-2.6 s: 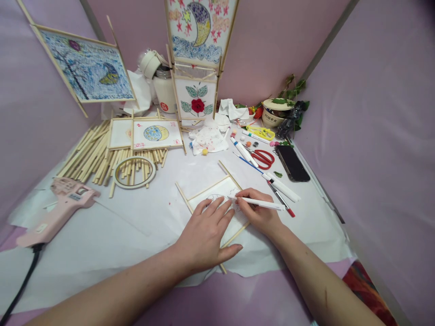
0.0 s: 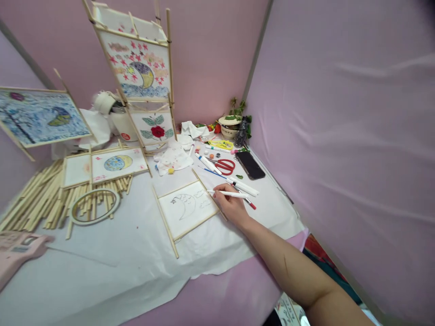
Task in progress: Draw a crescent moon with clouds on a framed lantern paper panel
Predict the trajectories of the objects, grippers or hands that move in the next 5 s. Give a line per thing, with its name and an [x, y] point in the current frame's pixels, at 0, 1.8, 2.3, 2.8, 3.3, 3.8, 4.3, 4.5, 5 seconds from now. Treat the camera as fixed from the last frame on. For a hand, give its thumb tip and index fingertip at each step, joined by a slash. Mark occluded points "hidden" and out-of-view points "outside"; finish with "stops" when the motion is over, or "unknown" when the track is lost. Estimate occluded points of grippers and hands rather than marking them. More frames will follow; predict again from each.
white marker pen: [228, 194] [228, 196] [230, 196] [227, 196] [235, 201] [219, 217] [219, 217] [217, 217] [215, 224]
right hand: [216, 192]/[214, 193] [216, 195]/[213, 196] [216, 195]/[213, 196] [216, 195]/[213, 196] [217, 200]/[215, 203] [206, 217]/[205, 219] [206, 217]/[204, 219] [205, 217]/[202, 219] [202, 221]/[199, 222]

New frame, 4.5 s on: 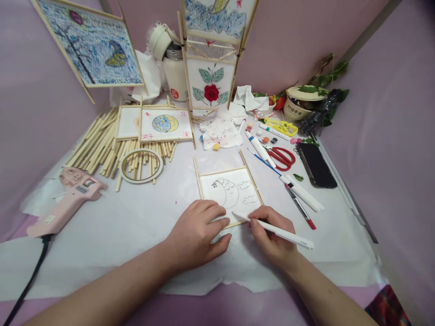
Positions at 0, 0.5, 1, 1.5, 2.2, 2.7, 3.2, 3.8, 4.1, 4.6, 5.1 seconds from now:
white marker pen: [273, 229] [270, 237] [271, 235] [271, 234] [270, 235] [267, 238] [265, 237] [268, 235] stops
right hand: [255, 220]/[251, 222] [251, 225]/[247, 226] [253, 223]/[249, 225] [253, 223]/[249, 225] [252, 224]/[248, 225] [250, 226]/[245, 227] [247, 227]/[244, 228] [250, 224]/[246, 226] stops

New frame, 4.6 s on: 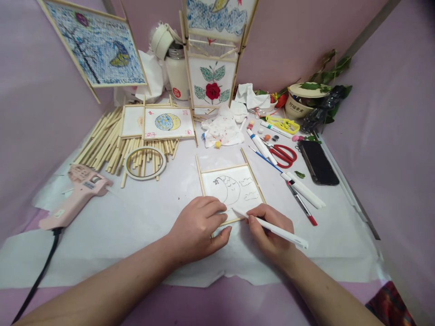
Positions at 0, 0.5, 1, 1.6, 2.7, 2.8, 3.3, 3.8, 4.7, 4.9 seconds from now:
white marker pen: [271, 227] [269, 228] [269, 227] [271, 227] [272, 227] [273, 227] [274, 225] [275, 224] [278, 225] [279, 224]
right hand: [253, 217]/[249, 220] [252, 218]/[248, 221] [251, 217]/[247, 219] [254, 216]/[250, 219] [254, 217]/[251, 221] [254, 217]/[251, 220] [255, 214]/[252, 217] [257, 213]/[254, 217] [260, 214]/[258, 218] [260, 213]/[259, 219]

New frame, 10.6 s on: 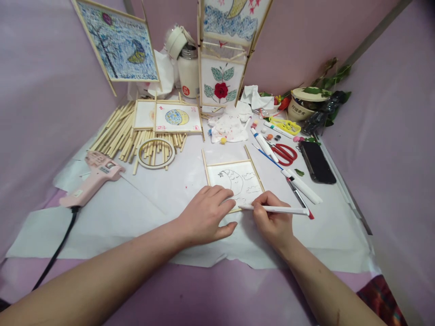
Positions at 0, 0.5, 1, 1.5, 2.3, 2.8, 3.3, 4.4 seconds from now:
white marker pen: [274, 209] [274, 208] [273, 208] [271, 209] [269, 206] [263, 202] [260, 191] [260, 193]
left hand: [235, 223]/[232, 209] [234, 222]/[230, 212] [234, 222]/[230, 212] [234, 221]/[231, 211] [234, 221]/[231, 212] [230, 224]/[230, 213] [226, 225]/[228, 214] [226, 225]/[227, 213]
right hand: [256, 204]/[256, 211] [257, 202]/[257, 211] [255, 203]/[255, 210] [252, 204]/[253, 212] [252, 202]/[252, 210] [245, 203]/[248, 208] [242, 194]/[243, 203] [243, 195]/[245, 203]

